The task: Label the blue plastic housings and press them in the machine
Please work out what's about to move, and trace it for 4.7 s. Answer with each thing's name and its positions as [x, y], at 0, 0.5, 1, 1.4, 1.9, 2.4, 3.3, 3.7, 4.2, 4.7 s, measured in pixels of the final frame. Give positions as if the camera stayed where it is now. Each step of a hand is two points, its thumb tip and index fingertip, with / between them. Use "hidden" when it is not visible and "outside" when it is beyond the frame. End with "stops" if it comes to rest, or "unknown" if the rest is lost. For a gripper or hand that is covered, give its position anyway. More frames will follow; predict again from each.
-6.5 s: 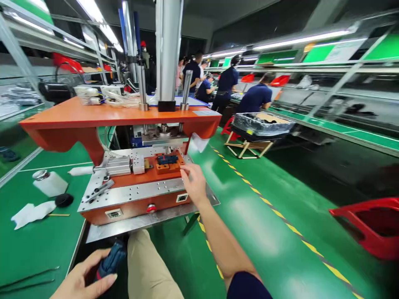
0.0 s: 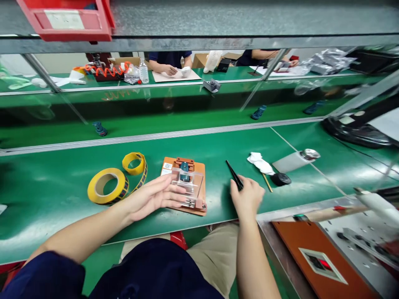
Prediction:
black tweezers: [235, 176] [238, 173] [224, 156] [157, 149] [155, 150] [206, 151] [206, 155] [207, 154] [213, 151] [228, 173]
clear hinged jig cover: [186, 188] [183, 189] [183, 189] [183, 189] [183, 189] [183, 189] [183, 189] [183, 189] [185, 188] [181, 229]
left hand: [171, 180]/[180, 180] [151, 164]/[151, 161] [142, 164]/[140, 158] [134, 171]/[131, 171] [133, 166]/[135, 169] [156, 164]/[148, 157] [181, 208]/[187, 193] [184, 208]/[187, 187] [188, 207]/[189, 178] [176, 232]/[181, 235]
right hand: [231, 180]/[235, 176] [241, 187]/[241, 184] [219, 167]/[217, 163] [151, 158]/[156, 154] [146, 159]/[153, 157] [193, 158]/[196, 158] [194, 163]/[195, 163] [193, 163]/[196, 163] [202, 158]/[204, 158] [228, 182]/[230, 177]

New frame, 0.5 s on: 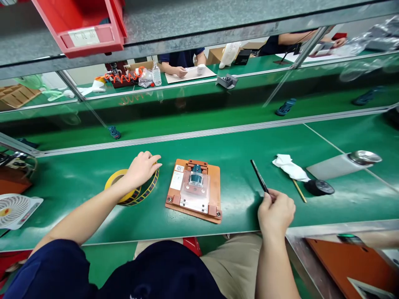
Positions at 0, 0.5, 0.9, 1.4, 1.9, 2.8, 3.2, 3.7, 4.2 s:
black tweezers: [260, 178] [241, 160] [166, 153] [164, 153] [220, 154] [220, 158] [221, 157] [228, 154] [248, 178]
clear hinged jig cover: [196, 190] [196, 190] [196, 190] [196, 190] [196, 190] [196, 190] [196, 190] [198, 192] [193, 235]
left hand: [163, 166]/[163, 162] [153, 166]/[152, 159] [146, 173]/[143, 173] [144, 168]/[148, 171] [167, 166]/[160, 159] [193, 213]/[200, 198] [196, 213]/[199, 192] [200, 213]/[202, 182] [187, 238]/[192, 242]
right hand: [265, 194]/[265, 191] [236, 172]/[233, 167] [161, 161]/[166, 157] [156, 162]/[163, 159] [206, 161]/[209, 161] [207, 166]/[209, 166] [206, 166]/[209, 166] [217, 161]/[219, 160] [248, 188]/[251, 182]

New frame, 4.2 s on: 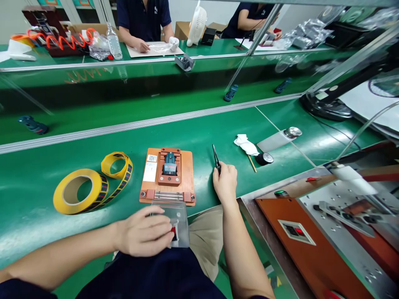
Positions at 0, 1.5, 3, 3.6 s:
blue plastic housing: [170, 164] [170, 159] [171, 167] [195, 167]
black tweezers: [216, 159] [224, 168] stops
left hand: [164, 230]/[170, 234] [162, 175]/[164, 161] [180, 155]/[174, 161] [194, 164]/[194, 152]
right hand: [216, 168]/[218, 162] [166, 174]/[176, 161] [177, 173]/[171, 173] [190, 190]/[207, 168]

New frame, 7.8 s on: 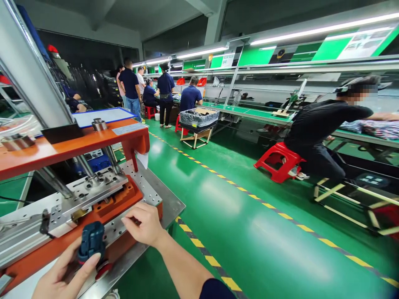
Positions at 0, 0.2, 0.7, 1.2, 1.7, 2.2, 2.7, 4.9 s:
blue plastic housing: hidden [93, 242] [93, 240] [93, 241] [93, 240] [93, 241] [93, 241] [102, 203]

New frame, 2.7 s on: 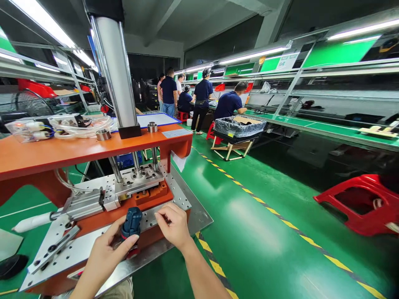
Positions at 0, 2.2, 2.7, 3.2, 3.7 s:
blue plastic housing: [132, 223] [142, 193] hidden hidden hidden
left hand: [136, 233]/[131, 220] [18, 263]/[36, 264] unknown

